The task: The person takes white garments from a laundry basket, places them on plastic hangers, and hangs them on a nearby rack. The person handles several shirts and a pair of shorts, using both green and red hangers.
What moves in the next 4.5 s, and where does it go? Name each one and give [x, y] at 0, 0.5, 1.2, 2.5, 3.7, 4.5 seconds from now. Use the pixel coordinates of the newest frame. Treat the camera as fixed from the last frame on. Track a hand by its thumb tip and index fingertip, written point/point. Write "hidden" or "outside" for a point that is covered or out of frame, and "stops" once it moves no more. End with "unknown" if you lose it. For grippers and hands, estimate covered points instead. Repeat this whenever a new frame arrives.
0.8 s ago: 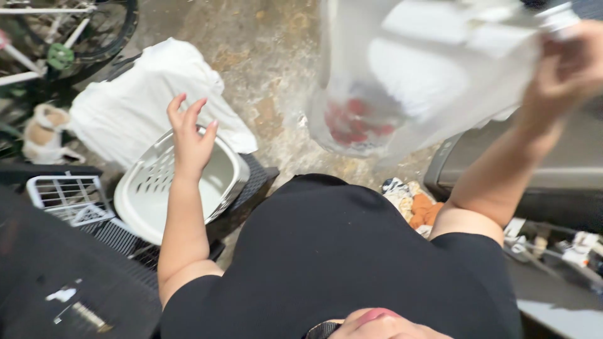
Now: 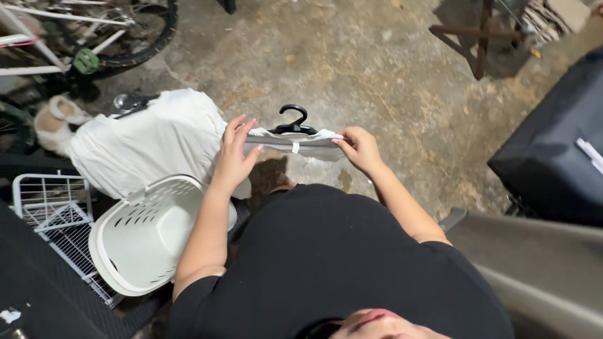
white printed shirt on black hanger: [294, 149] [270, 96] outside [157, 100] [167, 109] [92, 143]
white plastic laundry basket: [153, 235] [153, 235] [188, 209] [199, 213] [203, 205] [175, 217]
left hand: [260, 148]/[254, 122] [249, 142]/[227, 116] [259, 214]/[251, 213] [268, 208]/[262, 204] [270, 207]/[269, 204] [243, 204]/[239, 199]
right hand: [335, 139]/[339, 135] [327, 112]/[329, 110] outside [199, 55]/[197, 49] [233, 83]/[224, 61] [160, 107]/[141, 85]

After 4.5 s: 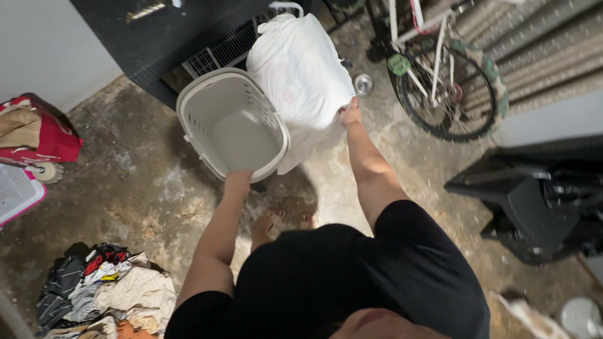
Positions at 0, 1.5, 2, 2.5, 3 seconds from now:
white printed shirt on black hanger: [301, 80] [289, 153] stops
white plastic laundry basket: [233, 125] [253, 111] [250, 110] [247, 113] [291, 130]
left hand: [246, 179]/[251, 174] [264, 314]/[254, 310] [258, 295]/[249, 293] [257, 306]/[248, 305] [242, 304]/[234, 302]
right hand: [338, 102]/[357, 86] [287, 151]/[272, 140] [286, 148]/[272, 135] [270, 138]/[267, 134] [205, 173]/[198, 168]

